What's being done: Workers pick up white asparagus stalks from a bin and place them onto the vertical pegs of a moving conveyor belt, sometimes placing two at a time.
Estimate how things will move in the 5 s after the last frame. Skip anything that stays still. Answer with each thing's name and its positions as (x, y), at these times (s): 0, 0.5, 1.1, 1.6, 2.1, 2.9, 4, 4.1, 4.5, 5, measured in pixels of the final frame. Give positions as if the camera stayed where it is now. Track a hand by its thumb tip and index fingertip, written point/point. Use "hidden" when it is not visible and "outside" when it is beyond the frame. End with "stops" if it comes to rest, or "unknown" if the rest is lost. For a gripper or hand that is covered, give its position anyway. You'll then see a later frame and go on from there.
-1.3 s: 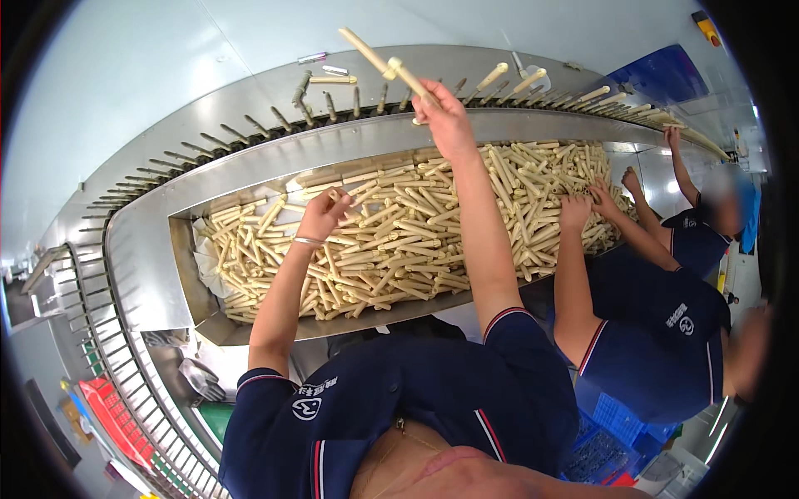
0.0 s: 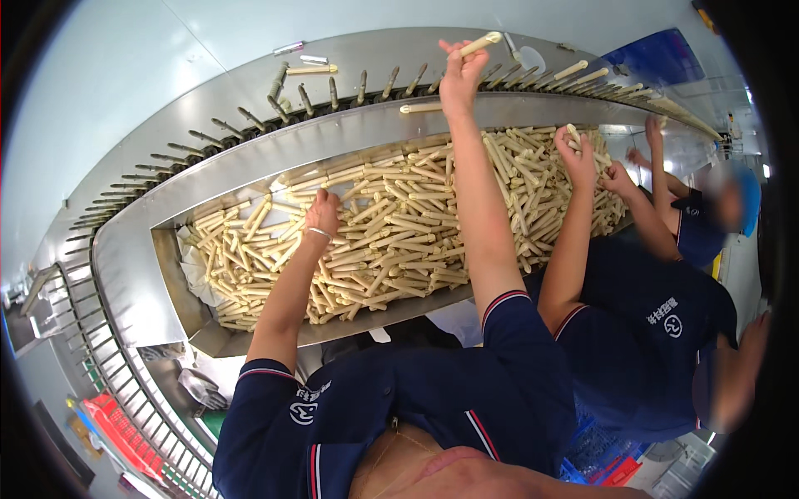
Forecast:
white asparagus stalk: (477, 45) (572, 80) (572, 80) (572, 80) (572, 80) hidden hidden hidden hidden hidden
white asparagus stalk: hidden hidden (456, 72) (443, 68) (638, 99) (638, 99) (638, 99) (638, 99) (638, 99) hidden
white asparagus stalk: hidden hidden hidden hidden (218, 191) (491, 60) stops
white asparagus stalk: hidden hidden hidden hidden hidden (433, 45) (535, 66) stops
white asparagus stalk: hidden hidden hidden hidden hidden hidden (415, 85) (411, 58) (426, 66) (426, 66)
white asparagus stalk: hidden hidden hidden hidden hidden hidden (335, 204) (320, 194) (282, 86) (351, 69)
left hand: (336, 212)/(335, 198) (313, 204)/(312, 195) (299, 229)/(297, 222) (276, 248)/(274, 249) (273, 171)/(267, 163) (333, 194)/(333, 189) (341, 217)/(335, 208) (341, 206)/(338, 195) (301, 87)/(293, 87) (364, 185)/(363, 175)
right hand: (456, 51)/(463, 41) (457, 100)/(467, 92) (415, 76)/(418, 77) (432, 77)/(450, 76) (422, 198)/(432, 196) (417, 50)/(437, 54) (390, 94)/(392, 94) (386, 68)/(392, 68) (410, 97)/(424, 91) (400, 191)/(408, 187)

